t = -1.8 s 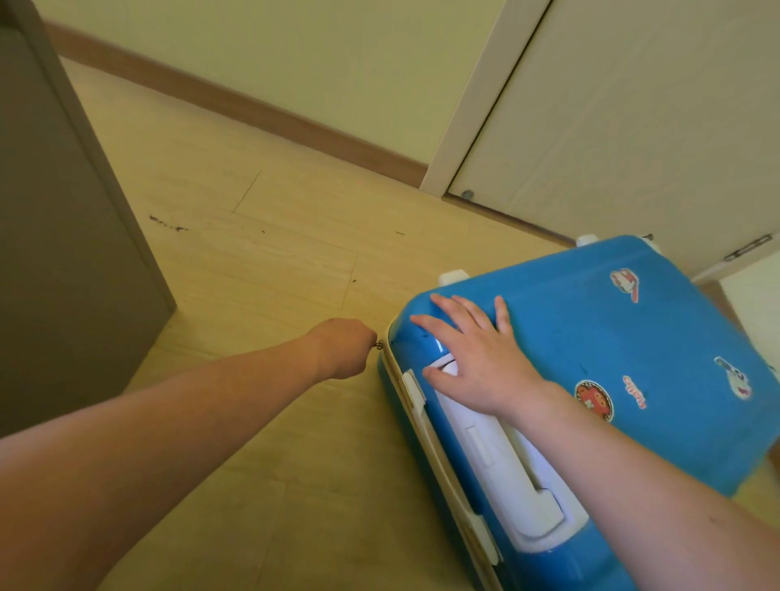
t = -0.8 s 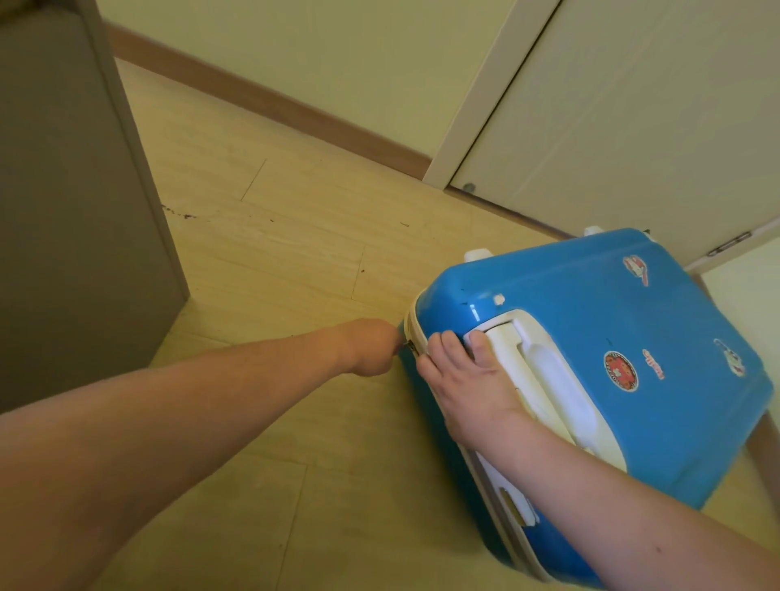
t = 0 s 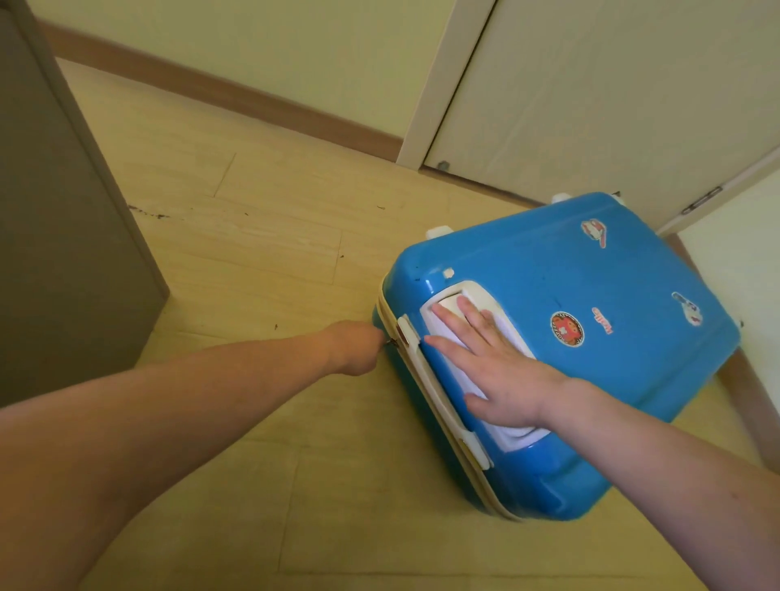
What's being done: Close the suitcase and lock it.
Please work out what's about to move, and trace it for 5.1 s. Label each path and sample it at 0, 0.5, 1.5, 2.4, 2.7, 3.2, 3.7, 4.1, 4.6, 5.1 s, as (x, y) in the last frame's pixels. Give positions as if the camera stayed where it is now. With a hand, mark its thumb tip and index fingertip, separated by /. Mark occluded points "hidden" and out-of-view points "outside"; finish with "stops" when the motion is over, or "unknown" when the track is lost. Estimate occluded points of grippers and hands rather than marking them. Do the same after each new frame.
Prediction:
blue hard-shell suitcase: (561, 341) (544, 301) (547, 291) (508, 289) (501, 275) (505, 277) (527, 292) (532, 296) (534, 303) (537, 305)
left hand: (365, 347)/(376, 344) (360, 307)/(374, 303) (315, 318)/(327, 314) (301, 304)/(312, 303) (307, 304)/(314, 304) (310, 325)/(316, 324) (317, 347)/(320, 349) (308, 346)/(315, 339) (314, 352)/(317, 353) (323, 368)/(323, 374)
right hand: (469, 385)/(426, 332) (427, 299)/(398, 249) (395, 339)/(406, 261) (381, 355)/(371, 284) (392, 341)/(342, 303) (389, 333)/(344, 284) (435, 356)/(450, 283) (463, 375)/(484, 327) (483, 407)/(497, 387) (467, 373)/(503, 387)

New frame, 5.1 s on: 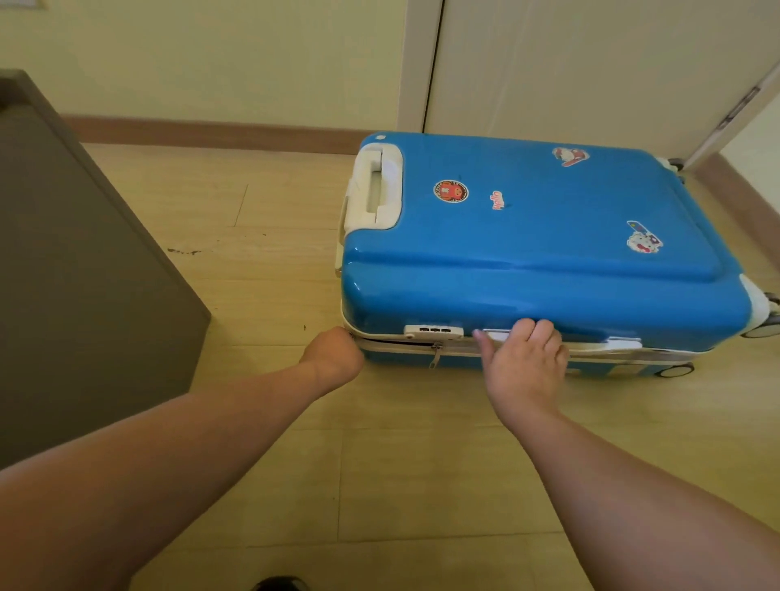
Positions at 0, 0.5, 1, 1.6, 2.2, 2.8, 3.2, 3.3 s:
blue hard-shell suitcase: (536, 250) (537, 250) (535, 251) (534, 248) (523, 237) (521, 233) (517, 239) (516, 242)
left hand: (345, 351)/(347, 357) (341, 352)/(345, 358) (346, 353)/(351, 362) (336, 331)/(342, 341) (310, 300)/(317, 304) (373, 322)/(384, 327) (400, 330)/(406, 334) (398, 336)/(402, 340)
right hand: (480, 331)/(520, 339) (494, 344)/(525, 342) (485, 337)/(530, 337) (489, 316)/(543, 311) (481, 300)/(527, 289) (476, 286)/(522, 272) (473, 309)/(512, 297) (473, 314)/(507, 302)

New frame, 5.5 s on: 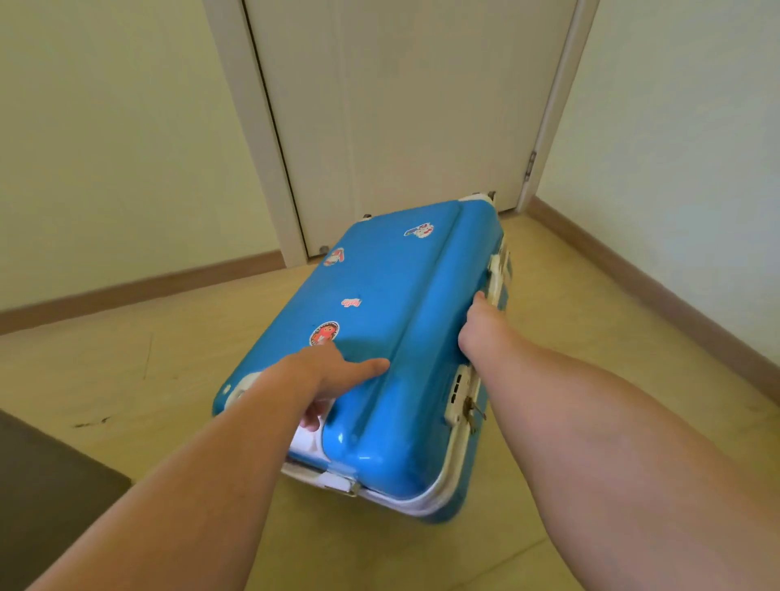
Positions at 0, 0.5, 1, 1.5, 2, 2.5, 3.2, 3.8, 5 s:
blue hard-shell suitcase: (384, 347) (370, 336) (350, 334) (349, 324) (365, 322) (310, 350) (285, 381) (306, 372) (324, 379)
left hand: (386, 368)/(334, 354) (342, 346)/(303, 402) (313, 344)/(300, 416) (328, 336)/(301, 353) (307, 240)/(316, 219) (307, 298)/(297, 303) (385, 307)/(387, 276) (428, 333)/(427, 312) (440, 351)/(431, 333)

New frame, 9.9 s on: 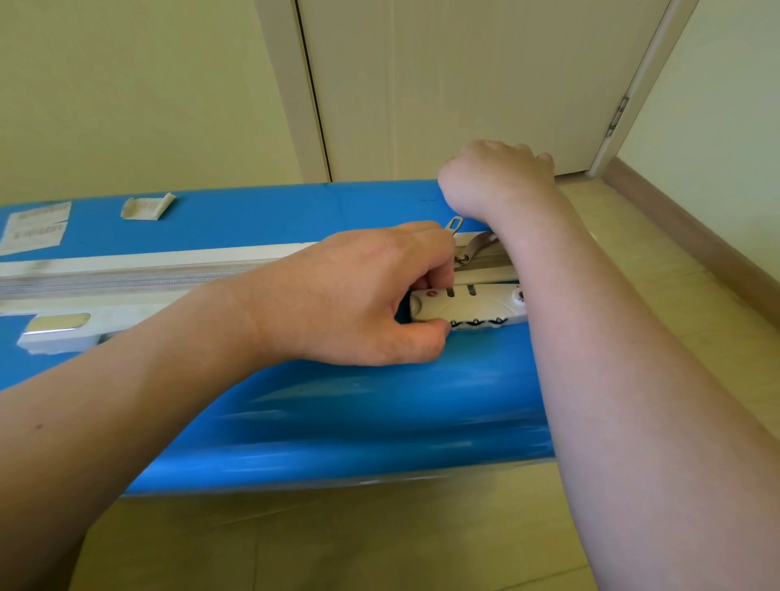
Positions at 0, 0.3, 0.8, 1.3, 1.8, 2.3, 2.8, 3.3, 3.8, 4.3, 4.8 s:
blue hard-shell suitcase: (280, 347) (281, 346) (281, 346) (280, 344) (278, 341) (274, 313) (299, 313) (315, 295) (323, 288) (328, 292) (324, 301)
left hand: (449, 331)/(442, 294) (451, 329)/(444, 292) (448, 331)/(444, 293) (446, 328)/(442, 291) (417, 318)/(445, 288) (420, 260)/(439, 237) (459, 251)/(480, 199) (474, 189)/(475, 185) (471, 202)/(479, 205) (474, 210)/(479, 220) (467, 214)/(470, 226)
right hand: (472, 170)/(467, 168) (470, 170)/(466, 170) (471, 169)/(467, 168) (470, 168)/(466, 167) (475, 169)/(468, 180) (503, 173)/(483, 168) (560, 219)/(554, 224) (432, 236)/(536, 231) stops

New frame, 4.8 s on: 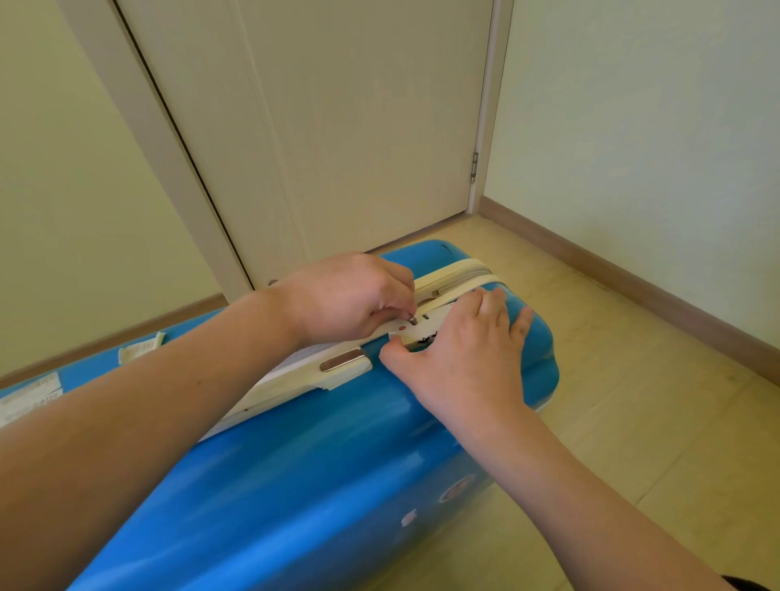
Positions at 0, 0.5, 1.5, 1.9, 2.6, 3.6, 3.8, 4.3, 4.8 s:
blue hard-shell suitcase: (305, 426) (301, 442) (300, 442) (306, 432) (308, 423) (300, 421) (298, 421) (295, 404) (299, 372)
left hand: (405, 312)/(410, 320) (391, 321)/(407, 326) (411, 321)/(405, 323) (409, 284)/(410, 282) (416, 292)/(433, 293) (409, 296)/(425, 287) (400, 300)/(411, 294) (399, 284)/(406, 277) (384, 252)/(391, 250)
right hand: (388, 337)/(464, 307) (393, 341)/(471, 306) (389, 338)/(461, 303) (388, 336)/(454, 304) (388, 333)/(452, 306) (384, 329)/(449, 303) (385, 330)/(448, 304) (379, 310)/(435, 282) (374, 282)/(419, 255)

